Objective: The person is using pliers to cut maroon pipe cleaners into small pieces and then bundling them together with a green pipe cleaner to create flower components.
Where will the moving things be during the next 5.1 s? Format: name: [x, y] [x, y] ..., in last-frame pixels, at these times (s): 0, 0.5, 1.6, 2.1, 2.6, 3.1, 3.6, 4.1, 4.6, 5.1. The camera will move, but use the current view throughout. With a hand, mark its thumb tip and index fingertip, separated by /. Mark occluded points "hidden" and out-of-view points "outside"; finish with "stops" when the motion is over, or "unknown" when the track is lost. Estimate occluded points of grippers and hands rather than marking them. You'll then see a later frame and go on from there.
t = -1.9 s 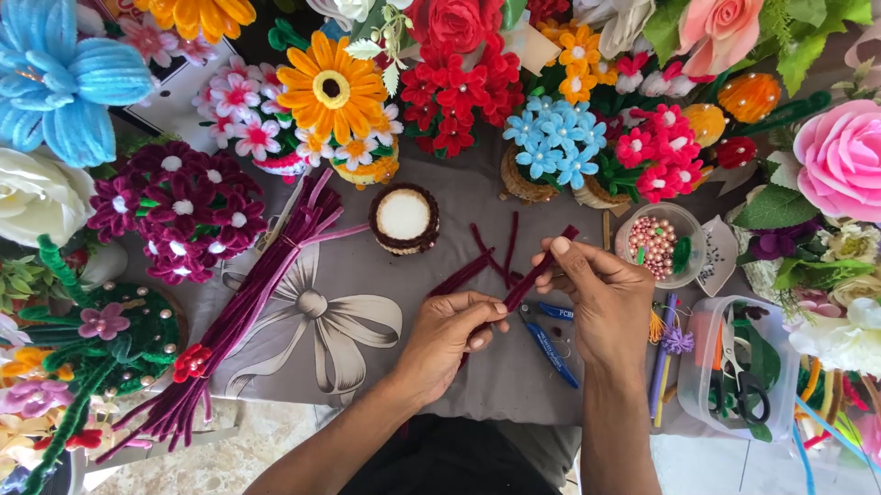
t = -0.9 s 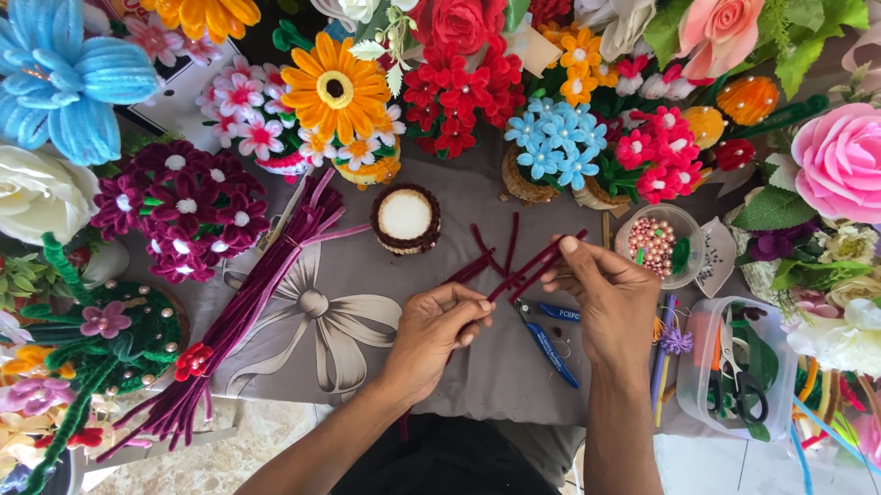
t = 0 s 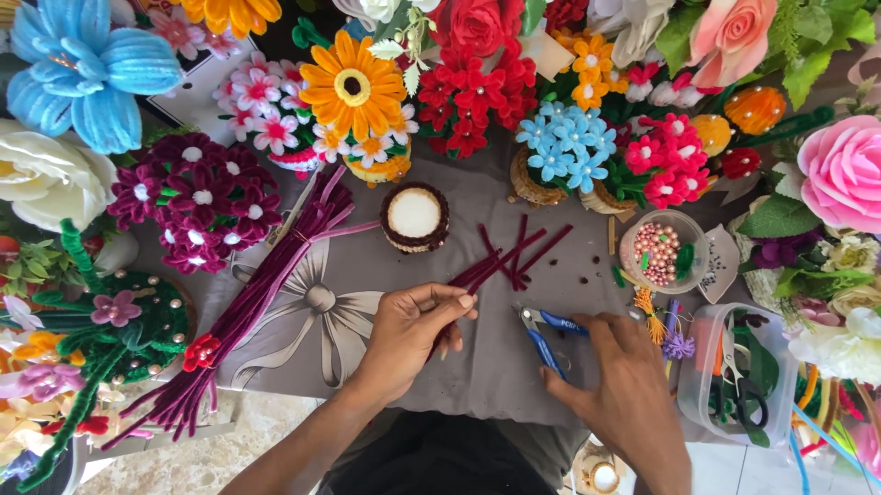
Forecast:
blue-handled cutting pliers: [549, 334] [545, 329] [549, 327] [547, 325] [550, 327] [544, 325] [526, 346] stops
long maroon pipe cleaner: [461, 300] [495, 288] [502, 295] [503, 294] [475, 301] [447, 289] [445, 337] [453, 333] [466, 325] [510, 344]
left hand: [469, 301]/[473, 303] [497, 300]/[500, 300] [502, 303]/[504, 305] [502, 302]/[505, 303] [502, 303]/[504, 304] [469, 279]/[478, 282] [430, 214]/[440, 207] [431, 209]/[438, 205] [421, 212]/[427, 207] [440, 243]/[451, 237]
right hand: [548, 372]/[577, 321] [545, 359]/[546, 310] [543, 348]/[543, 319] [542, 345]/[541, 323] [539, 336]/[536, 324] [531, 345]/[557, 310] [505, 357]/[533, 302] [467, 378]/[462, 365] [486, 398]/[479, 381] [588, 408]/[589, 372]

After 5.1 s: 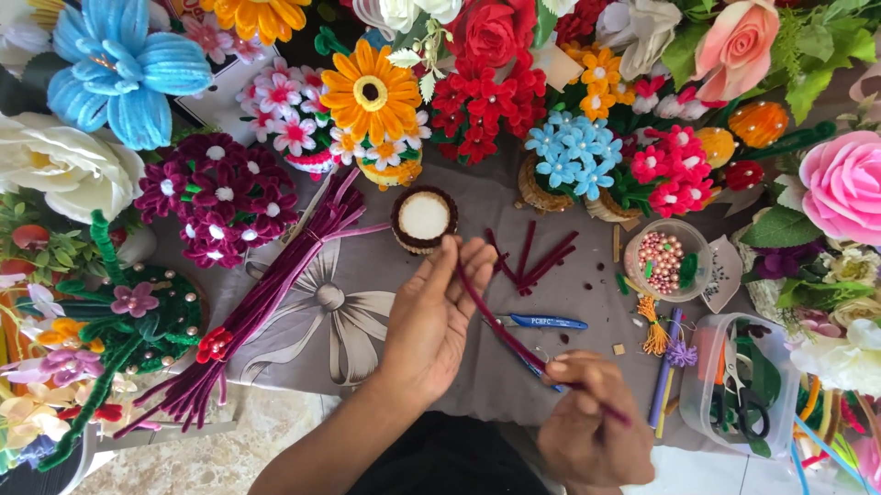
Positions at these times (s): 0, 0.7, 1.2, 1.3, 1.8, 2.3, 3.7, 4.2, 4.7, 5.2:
long maroon pipe cleaner: [516, 345] [498, 343] [501, 342] [502, 343] [484, 316] [478, 330] [489, 288] [488, 288] [490, 322] [495, 306]
left hand: [450, 246]/[461, 241] [509, 288]/[520, 292] [516, 287]/[527, 291] [517, 287]/[528, 293] [502, 270]/[510, 274] [520, 297]/[526, 306] [523, 283]/[528, 286] [521, 285]/[527, 287] [521, 311]/[529, 314] [521, 307]/[530, 308]
right hand: [591, 408]/[593, 374] [513, 314]/[509, 304] [515, 307]/[506, 305] [516, 308]/[507, 308] [526, 298]/[526, 291] [531, 299]/[525, 288] [535, 292]/[539, 276] [535, 296]/[535, 278] [533, 314]/[531, 298] [535, 309]/[529, 302]

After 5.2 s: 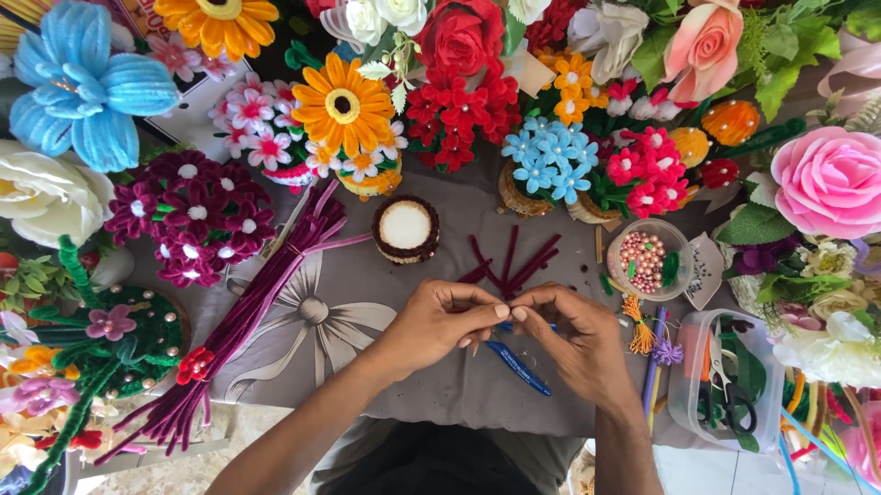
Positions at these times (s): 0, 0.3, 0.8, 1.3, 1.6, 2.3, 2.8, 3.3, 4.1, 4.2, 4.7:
blue-handled cutting pliers: [512, 352] [512, 352] [512, 352] [512, 352] [512, 352] [512, 352] [512, 352] [512, 352] [516, 344] [529, 341] [541, 327]
long maroon pipe cleaner: [478, 312] [493, 304] [482, 301] [491, 298] [493, 300] [495, 309] [497, 303] [472, 304] [438, 321] [437, 320] [470, 283]
left hand: [503, 313]/[513, 312] [498, 315]/[511, 290] [487, 301]/[504, 293] [480, 308]/[487, 293] [477, 318]/[490, 301] [460, 330]/[483, 318] [458, 316]/[473, 307] [455, 291]/[465, 291] [449, 297]/[464, 286] [452, 295]/[466, 284] [487, 286]/[500, 280]
right hand: [518, 314]/[512, 307] [533, 299]/[523, 294] [532, 289]/[524, 286] [543, 288]/[535, 286] [543, 289]/[536, 286] [538, 294]/[531, 292] [544, 298]/[538, 293] [511, 354]/[513, 339] [512, 370]/[535, 320] [516, 368]/[538, 320] [551, 340]/[511, 334]

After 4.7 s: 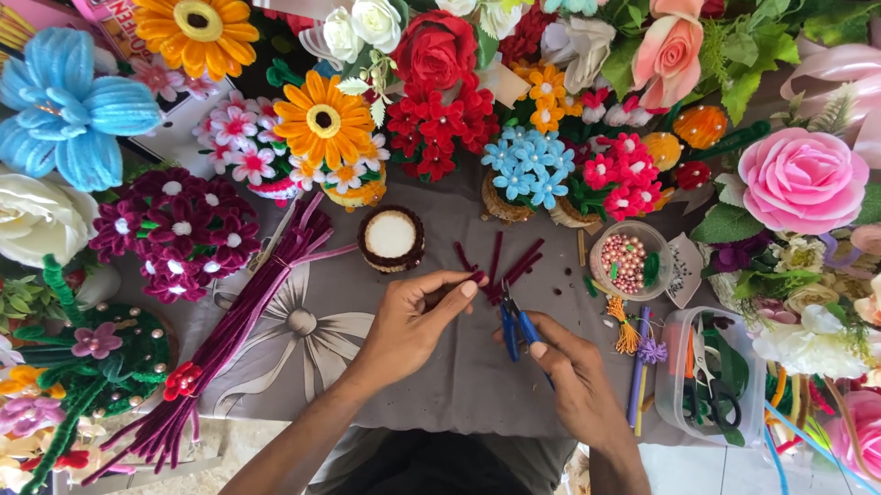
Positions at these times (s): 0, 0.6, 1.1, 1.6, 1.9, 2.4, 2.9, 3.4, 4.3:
blue-handled cutting pliers: [516, 323] [511, 335] [511, 338] [512, 340] [511, 342] [493, 362] stops
long maroon pipe cleaner: [454, 286] [456, 297] [455, 298] [452, 304] [450, 306] [430, 319] stops
left hand: [471, 288]/[485, 282] [484, 294]/[494, 287] [483, 296]/[494, 291] [482, 302]/[493, 288] [478, 304]/[488, 290] [459, 314]/[474, 316] [459, 321]/[469, 328] stops
right hand: [534, 339]/[497, 335] [530, 336]/[493, 329] [532, 335]/[491, 337] [535, 330]/[489, 350] [529, 330]/[487, 349] [510, 353]/[474, 373] [512, 353]/[475, 374] stops

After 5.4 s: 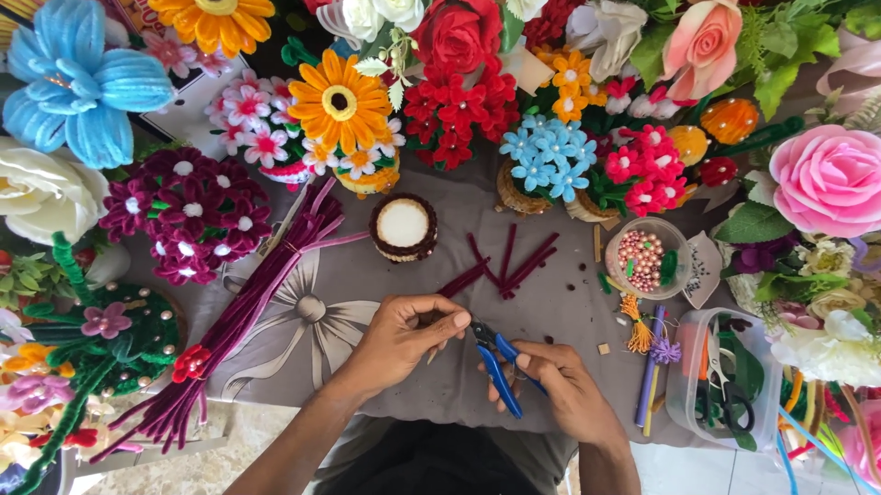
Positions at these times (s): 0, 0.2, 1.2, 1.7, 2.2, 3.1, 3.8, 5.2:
blue-handled cutting pliers: [501, 362] [498, 358] [509, 355] [608, 363] [691, 370] [659, 340] [621, 340] [621, 340]
long maroon pipe cleaner: [435, 318] [435, 316] [439, 317] [452, 317] [468, 299] [486, 273] [502, 290] [520, 323]
left hand: [467, 320]/[472, 328] [468, 316]/[473, 327] [471, 317]/[476, 328] [487, 319]/[488, 331] [489, 308]/[494, 306] [511, 278]/[512, 275] [521, 267]/[523, 262] [519, 299]/[520, 301]
right hand: [521, 352]/[484, 377] [519, 351]/[483, 374] [520, 346]/[487, 374] [538, 350]/[510, 378] [563, 364]/[551, 351] [538, 323]/[554, 296] [524, 274]/[522, 280] [541, 308]/[546, 317]

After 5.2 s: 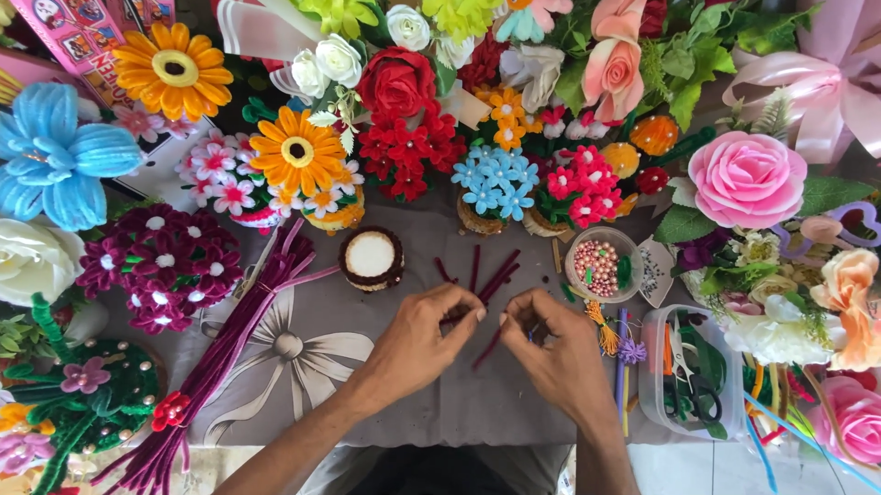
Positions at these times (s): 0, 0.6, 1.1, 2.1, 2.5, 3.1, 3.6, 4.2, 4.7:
long maroon pipe cleaner: [485, 337] [485, 283] [479, 281] [468, 281] [470, 284] [474, 288] [471, 295] [460, 291] [457, 299]
left hand: [480, 314]/[483, 316] [489, 278]/[499, 289] [477, 273]/[484, 277] [471, 272]/[471, 271] [478, 280]/[476, 279] [477, 283]/[478, 280] [470, 294]/[488, 292] [466, 286]/[479, 281] [466, 305]/[476, 300]
right hand: [503, 320]/[508, 329] [502, 287]/[497, 283] [494, 276]/[490, 272] [493, 275]/[491, 268] [492, 274]/[488, 273] [488, 275]/[482, 278] [490, 299]/[491, 302] [489, 291]/[487, 288] [489, 296]/[487, 303]

